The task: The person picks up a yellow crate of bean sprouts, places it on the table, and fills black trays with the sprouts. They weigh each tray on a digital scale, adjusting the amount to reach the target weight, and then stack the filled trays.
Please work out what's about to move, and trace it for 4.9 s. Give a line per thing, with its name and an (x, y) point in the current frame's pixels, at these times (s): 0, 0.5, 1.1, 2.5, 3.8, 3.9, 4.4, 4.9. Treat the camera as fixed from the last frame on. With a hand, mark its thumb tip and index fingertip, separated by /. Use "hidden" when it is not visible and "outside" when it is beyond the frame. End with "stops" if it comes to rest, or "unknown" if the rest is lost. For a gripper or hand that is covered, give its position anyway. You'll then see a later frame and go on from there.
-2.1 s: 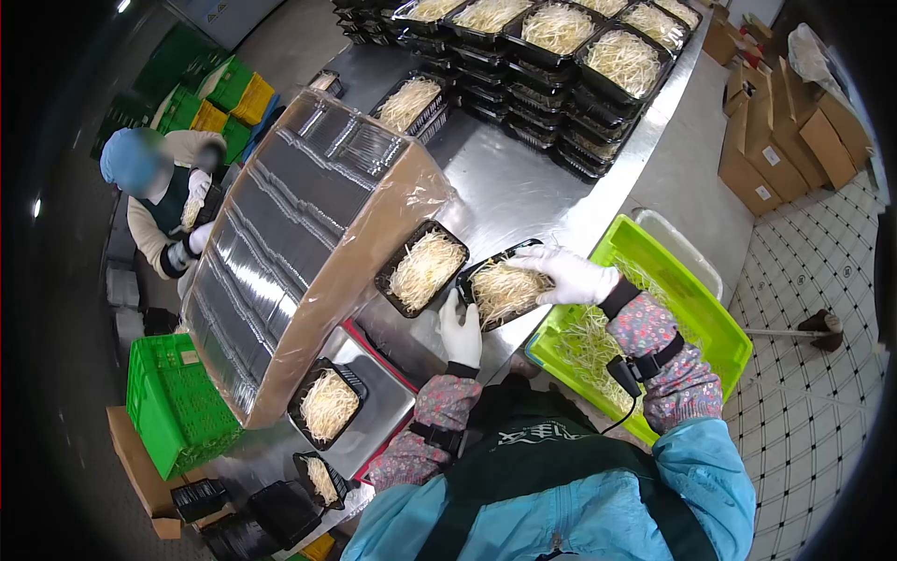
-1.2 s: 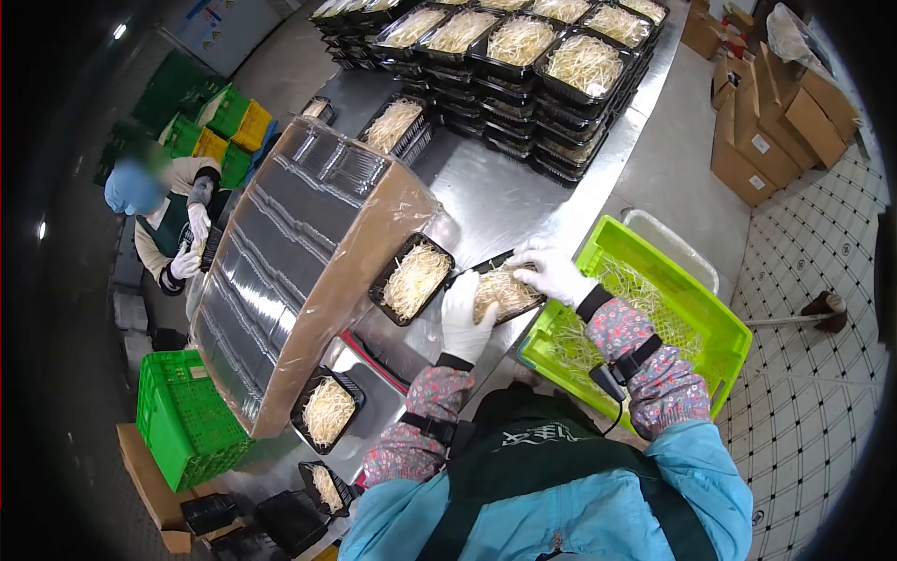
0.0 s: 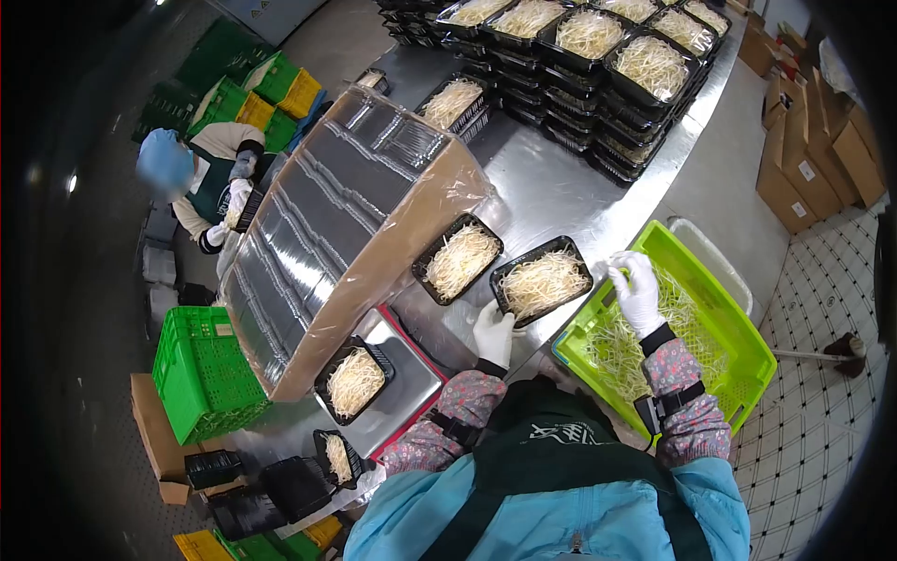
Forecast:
black tray of bean sprouts: (541, 282) (474, 249) (452, 240) stops
handful of bean sprouts: hidden hidden (648, 387) (622, 367) (655, 358) (654, 364) (642, 332) (522, 325)
left hand: (509, 313)/(502, 298) (440, 292)/(433, 274) (582, 347)/(582, 329) (607, 376)/(618, 352) (575, 364)/(574, 350) (557, 370)/(558, 355) (340, 496)/(328, 502) (348, 476)/(341, 483)
right hand: (613, 272)/(616, 268) (601, 286)/(596, 266) (700, 404)/(707, 399) (631, 378)/(636, 354) (654, 358)/(656, 348) (649, 360)/(649, 349) (644, 342)/(641, 329) (516, 350)/(505, 322)

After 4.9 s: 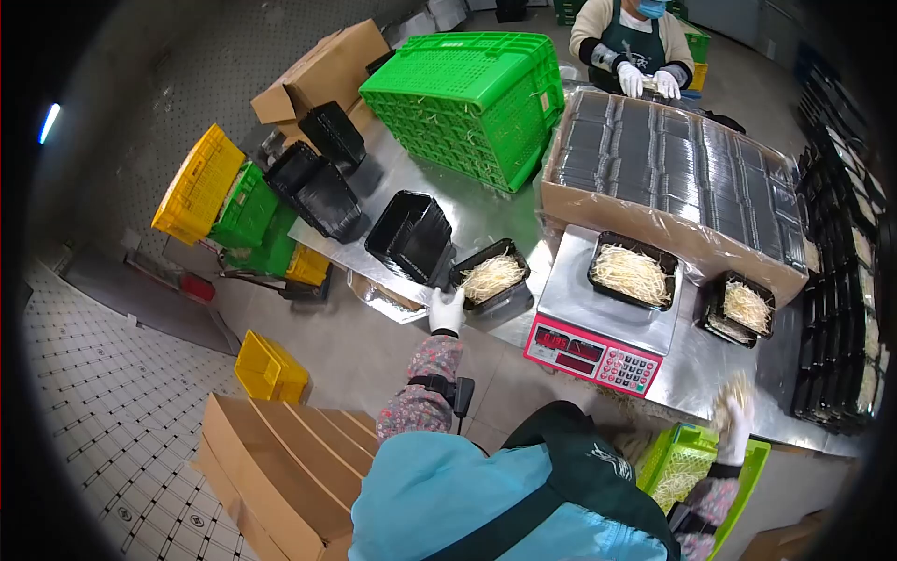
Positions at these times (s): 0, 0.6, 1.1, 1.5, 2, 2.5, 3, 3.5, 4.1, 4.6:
lime green plastic crate: (697, 484) (697, 484) (697, 484) (697, 484) (698, 488) (679, 518) outside outside (638, 558) hidden
handful of bean sprouts: (733, 396) (482, 279) (502, 271) hidden hidden hidden hidden hidden hidden hidden
left hand: (457, 292)/(436, 286) (470, 304)/(461, 295) (509, 287)/(495, 257) (508, 312)/(500, 285) (718, 411)/(726, 401) (726, 485)/(730, 482) (712, 488)/(715, 487) (687, 479)/(691, 475) (636, 474)/(637, 469) (550, 493)/(547, 489)
right hand: (730, 403)/(734, 382) (491, 295)/(470, 277) (559, 285)/(549, 259) (752, 429)/(763, 412) outside outside outside outside outside (712, 525)/(713, 525)

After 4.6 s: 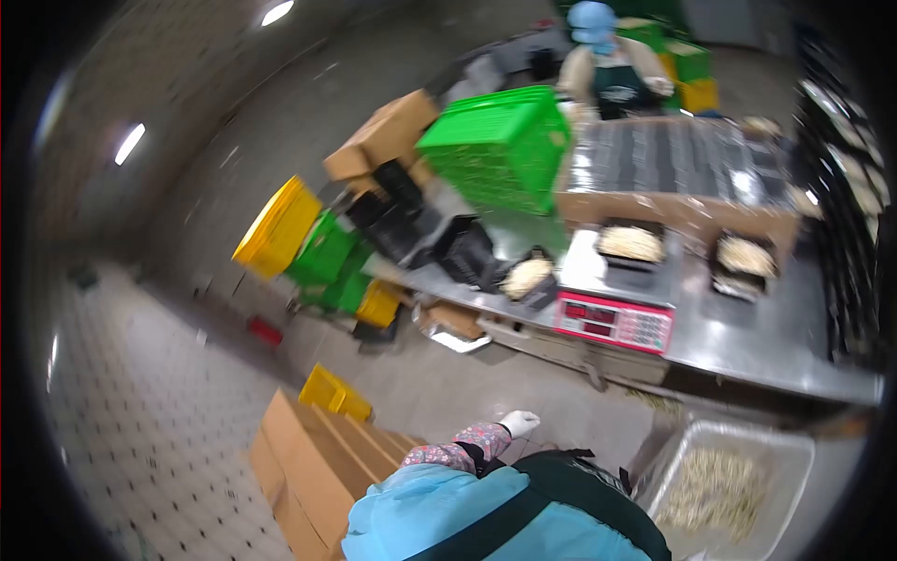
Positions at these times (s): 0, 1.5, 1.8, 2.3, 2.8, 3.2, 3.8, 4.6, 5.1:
yellow crate of bean sprouts: (278, 227) (278, 227) (278, 227) (278, 227) (278, 227) (275, 235) (265, 242) (278, 246) (270, 246)
left hand: (538, 423)/(538, 422) (375, 421)/(380, 424) (339, 381)/(342, 382) (268, 308)/(266, 306) (243, 260)/(243, 262) (239, 250)/(240, 250) (230, 264)/(232, 261) (227, 264)/(231, 264) (227, 271)/(231, 269)
right hand: (710, 532)/(712, 533) (416, 339)/(422, 340) (359, 330)/(366, 330) (293, 240)/(294, 232) (290, 187)/(300, 178) (297, 178)/(295, 184) (295, 180)/(293, 180) unknown

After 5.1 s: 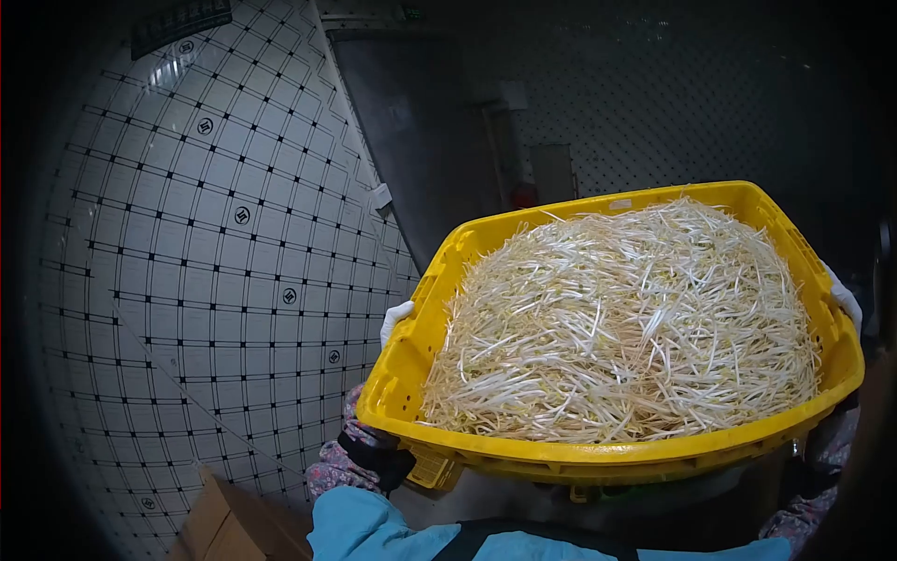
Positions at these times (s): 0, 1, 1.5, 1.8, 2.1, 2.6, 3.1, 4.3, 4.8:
yellow crate of bean sprouts: (617, 330) (432, 410) (312, 492) outside hidden hidden hidden hidden hidden
left hand: (412, 300)/(439, 294) (290, 434)/(302, 414) (209, 538)/(206, 509) unknown

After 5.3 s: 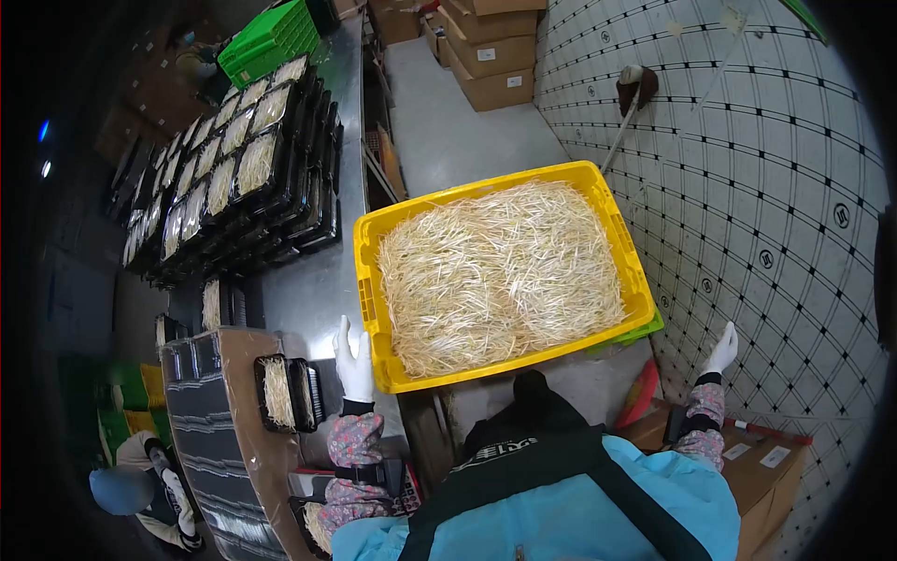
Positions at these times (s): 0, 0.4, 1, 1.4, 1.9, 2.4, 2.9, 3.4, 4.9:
left hand: (370, 337)/(346, 316) (457, 367)/(432, 332) (524, 248)/(499, 217) (551, 328)/(524, 279) (533, 291)/(522, 274) (455, 316)/(439, 279) (467, 348)/(466, 299) (462, 303)/(442, 262) (463, 397)/(443, 382)
right hand: (727, 322)/(730, 319) (624, 300)/(650, 252) (536, 258)/(537, 209) (582, 311)/(562, 258) (564, 275)/(548, 244) (506, 285)/(489, 256) (479, 282)/(461, 241) (506, 285)/(490, 247) (468, 254)/(460, 226)

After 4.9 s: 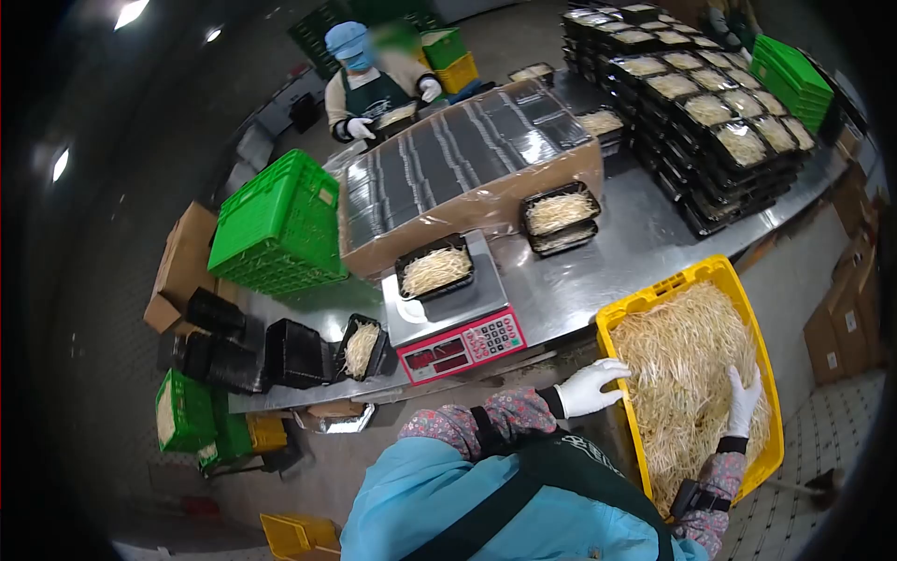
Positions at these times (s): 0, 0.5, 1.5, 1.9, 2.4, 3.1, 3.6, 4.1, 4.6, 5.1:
handful of bean sprouts: (740, 367) (720, 310) (388, 254) (399, 250) stops
small bunch of bean sprouts: hidden hidden hidden hidden hidden (439, 254) (506, 191) (543, 204) stops
left hand: (618, 395)/(629, 374) (512, 349)/(514, 324) (423, 271)/(416, 253) (425, 272)/(418, 254) (379, 270)/(372, 253) (416, 270)/(414, 257) (397, 275)/(396, 252) (448, 274)/(439, 253) (439, 273)/(420, 243) (423, 277)/(417, 260)
right hand: (726, 372)/(743, 358) (718, 320)/(730, 301) (444, 277)/(433, 246) (468, 244)/(468, 242) (566, 210)/(557, 189) (453, 265)/(445, 249) (527, 199)/(529, 192) (463, 280)/(449, 236) (459, 241)/(460, 238) (427, 276)/(425, 255)

